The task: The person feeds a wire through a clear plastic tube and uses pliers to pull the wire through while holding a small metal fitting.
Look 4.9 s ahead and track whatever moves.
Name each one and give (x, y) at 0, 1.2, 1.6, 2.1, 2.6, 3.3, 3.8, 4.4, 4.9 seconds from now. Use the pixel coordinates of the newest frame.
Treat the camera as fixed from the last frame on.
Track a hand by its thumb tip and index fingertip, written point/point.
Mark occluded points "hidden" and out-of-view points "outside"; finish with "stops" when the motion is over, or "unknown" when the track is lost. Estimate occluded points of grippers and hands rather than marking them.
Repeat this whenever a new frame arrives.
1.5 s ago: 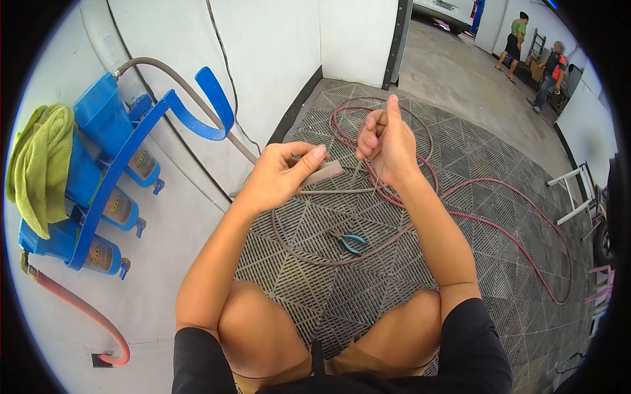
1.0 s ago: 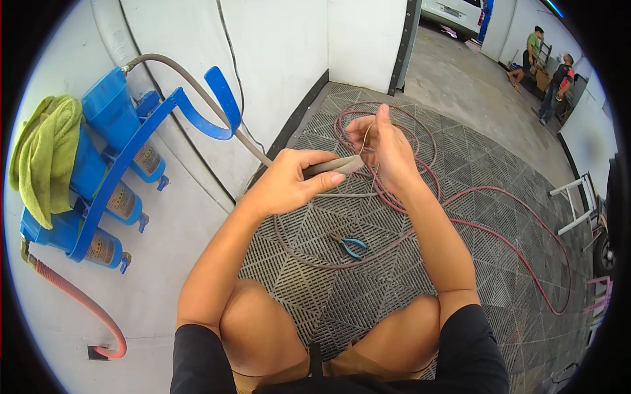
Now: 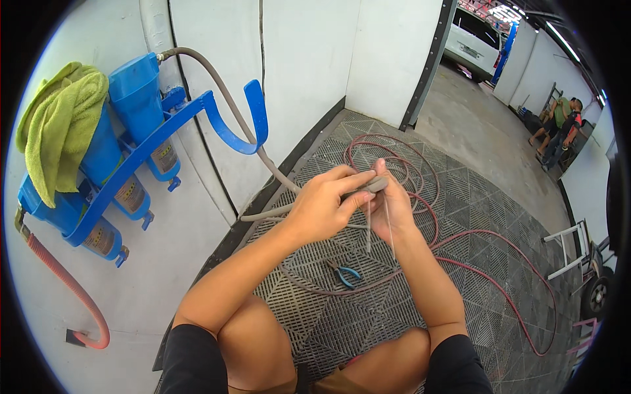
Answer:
gray rubber hose with folded end: (374, 185) (358, 170) (359, 174) (353, 189) (353, 197) (351, 207) (359, 184) (346, 174) (342, 169)
thin metal wire: (385, 212) (352, 205) (335, 216) (350, 212) (364, 208) hidden hidden hidden (354, 194)
left hand: (365, 200)/(369, 179) (347, 184)/(352, 163) (346, 186)/(353, 167) (348, 200)/(356, 178) (350, 206)/(358, 185) (360, 220)/(363, 200) (356, 195)/(358, 174) (341, 177)/(347, 163) (338, 172)/(340, 162)
right hand: (384, 160)/(373, 171) (362, 184)/(367, 161) (345, 212)/(343, 172) (351, 205)/(352, 177) (347, 219)/(356, 196) (353, 218)/(355, 198) (372, 185)/(370, 172) (342, 206)/(343, 178) (346, 196)/(354, 173)

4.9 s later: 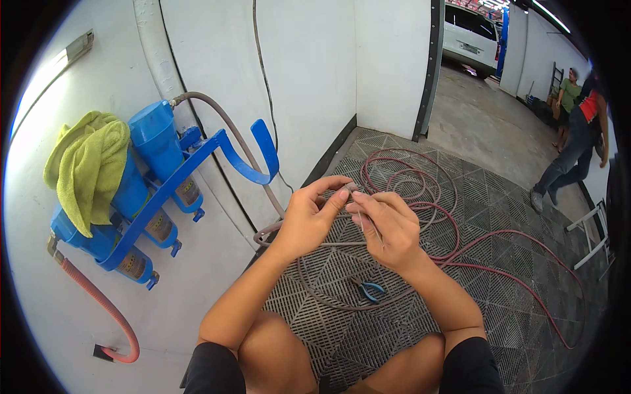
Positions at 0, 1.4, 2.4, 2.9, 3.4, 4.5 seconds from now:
gray rubber hose with folded end: (349, 190) (356, 217) (366, 201) (369, 197) (354, 194) (344, 213)
thin metal wire: (359, 213) (354, 194) (368, 193) (370, 186) (332, 175) (341, 206)
left hand: (346, 194)/(347, 184) (361, 225)/(356, 218) (367, 210)/(366, 199) (371, 208)/(371, 200) (348, 190)/(361, 189) (337, 183)/(344, 206)
right hand: (352, 216)/(356, 195) (352, 206)/(353, 189) (373, 188)/(370, 181) (375, 186)/(371, 180) (347, 229)/(345, 224) (357, 237)/(352, 229)

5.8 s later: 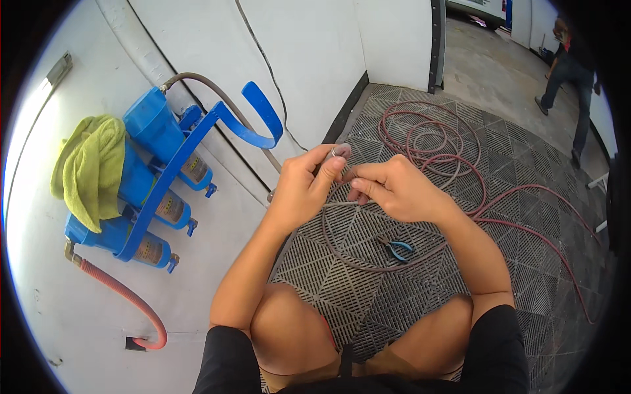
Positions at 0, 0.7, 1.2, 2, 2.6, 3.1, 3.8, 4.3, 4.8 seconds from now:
gray rubber hose with folded end: (339, 153) (340, 162) (325, 169) (369, 172) (370, 176) (337, 162) (301, 158) (306, 157) (289, 158)
thin metal wire: (336, 158) (346, 185) (335, 186) (368, 171) (375, 172) (351, 174) (323, 164) (325, 161) (311, 164)
blue-handled pliers: (395, 247) (395, 247) (395, 247) (395, 247) (395, 247) (395, 247) (395, 247) (391, 245) (379, 236)
left hand: (343, 157)/(344, 158) (337, 151)/(343, 175) (316, 156)/(328, 181) (371, 184)/(361, 174) (379, 184)/(368, 182) (327, 150)/(343, 173) (282, 150)/(317, 167) (290, 150)/(323, 164) (267, 147)/(303, 166)
right hand: (358, 183)/(355, 189) (357, 201)/(352, 208) (346, 190)/(343, 183) (378, 163)/(375, 155) (372, 170)/(367, 182) (365, 173)/(358, 182) (395, 256)/(401, 242) (397, 261)/(403, 248) (381, 248)/(384, 250)

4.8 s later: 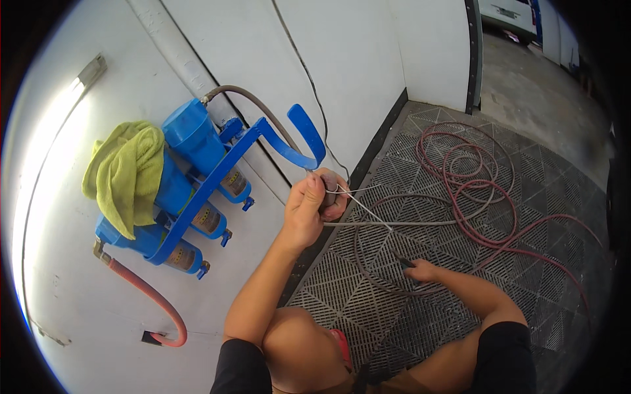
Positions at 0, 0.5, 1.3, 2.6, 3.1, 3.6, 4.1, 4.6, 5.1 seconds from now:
gray rubber hose with folded end: (328, 187) (362, 201) (364, 211) (368, 194) (382, 185) (366, 172) (356, 156) (359, 154) (363, 157)
thin metal wire: (349, 194) (373, 217) hidden (379, 214) (392, 201) (376, 183) (370, 167) stops
blue-handled pliers: (406, 262) (397, 216) (412, 200) (412, 202) (433, 192) (447, 187) (439, 188) (428, 177) (424, 179)
left hand: (308, 176)/(341, 195) (347, 190)/(370, 211) (358, 201)/(374, 219) (369, 189)/(380, 209) (377, 181)/(386, 181) (357, 165)/(370, 169) (346, 147)/(356, 154) (350, 143)/(359, 151) (354, 147)/(362, 157)
right hand: (407, 272)/(410, 274) (398, 218)/(408, 194) (387, 216)/(396, 195) (388, 209)/(393, 195) (404, 194)/(406, 182) (413, 192)/(414, 180) (433, 193)/(430, 178) (426, 184)/(426, 165) (423, 185)/(420, 165)

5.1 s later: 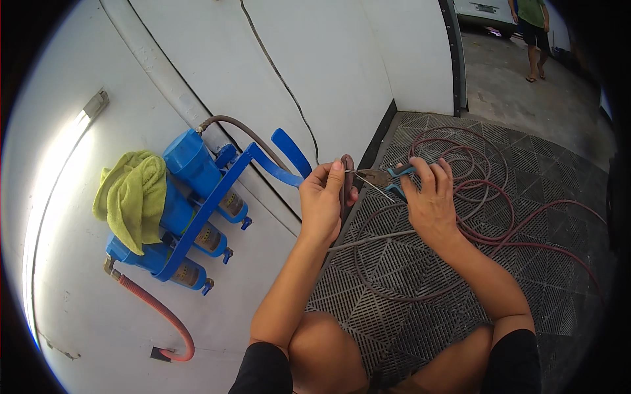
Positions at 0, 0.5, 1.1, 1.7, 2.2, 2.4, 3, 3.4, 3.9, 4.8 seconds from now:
gray rubber hose with folded end: (347, 169) (347, 170) (347, 171) (346, 172) (352, 176) (357, 181) (370, 202) (375, 211) (360, 197) (374, 166)
thin metal wire: (358, 175) (359, 176) (361, 176) (360, 176) (367, 180) (373, 187) (380, 229) (399, 228) (392, 208) (395, 181)
blue-handled pliers: (390, 180) (390, 181) (391, 182) (387, 184) (393, 189) (394, 196) (396, 251) (412, 259) (410, 233) (414, 201)
left hand: (337, 160)/(347, 169) (335, 160)/(347, 169) (339, 162)/(347, 170) (336, 164)/(346, 170) (341, 166)/(352, 173) (348, 169)/(363, 180) (357, 185)/(368, 209) (374, 209)/(380, 217) (383, 208)/(379, 206) (372, 172)/(379, 173)
right hand: (410, 190)/(404, 170) (406, 193)/(404, 177) (408, 191)/(407, 178) (401, 196)/(401, 185) (393, 200)/(408, 188) (390, 215)/(410, 198) (409, 242)/(387, 260) (426, 240)/(399, 272) (425, 228)/(411, 224) (422, 228)/(425, 207)

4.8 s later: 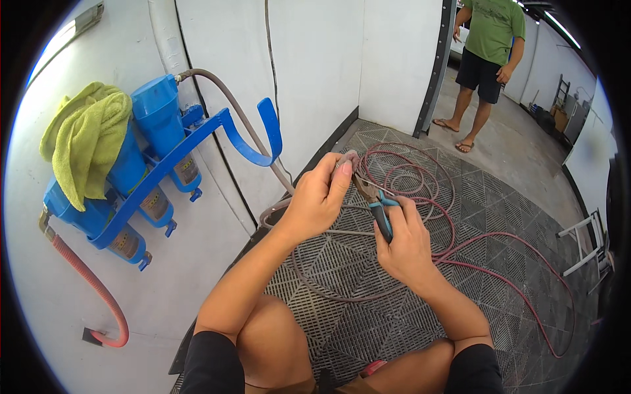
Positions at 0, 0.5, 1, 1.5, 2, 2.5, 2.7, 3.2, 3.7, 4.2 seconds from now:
gray rubber hose with folded end: (350, 161) (348, 157) (348, 165) (354, 206) (327, 175) (337, 186) (341, 185) (335, 233) (307, 179) (365, 185)
thin metal wire: (365, 180) (360, 175) (357, 184) (361, 230) (345, 184) (357, 202) (353, 204) (355, 255) (325, 192) (372, 200)
blue-handled pliers: (377, 203) (375, 198) (373, 210) (364, 263) (366, 210) (369, 221) (365, 224) (358, 284) (358, 222) (391, 223)
left hand: (349, 166)/(351, 169) (344, 162)/(348, 170) (338, 163)/(347, 175) (340, 182)/(360, 210) (349, 191)/(345, 185) (356, 186)/(342, 194) (342, 179)/(335, 194) (348, 239)/(338, 228) (322, 189)/(310, 191) (356, 182)/(363, 186)
right hand: (380, 230)/(387, 210) (384, 227)/(387, 202) (371, 225)/(381, 209) (390, 266)/(366, 302) (356, 245)/(368, 202) (379, 236)/(385, 205) (369, 246)/(374, 214) (385, 296)/(343, 311) (359, 262)/(365, 223) (394, 249)/(400, 211)

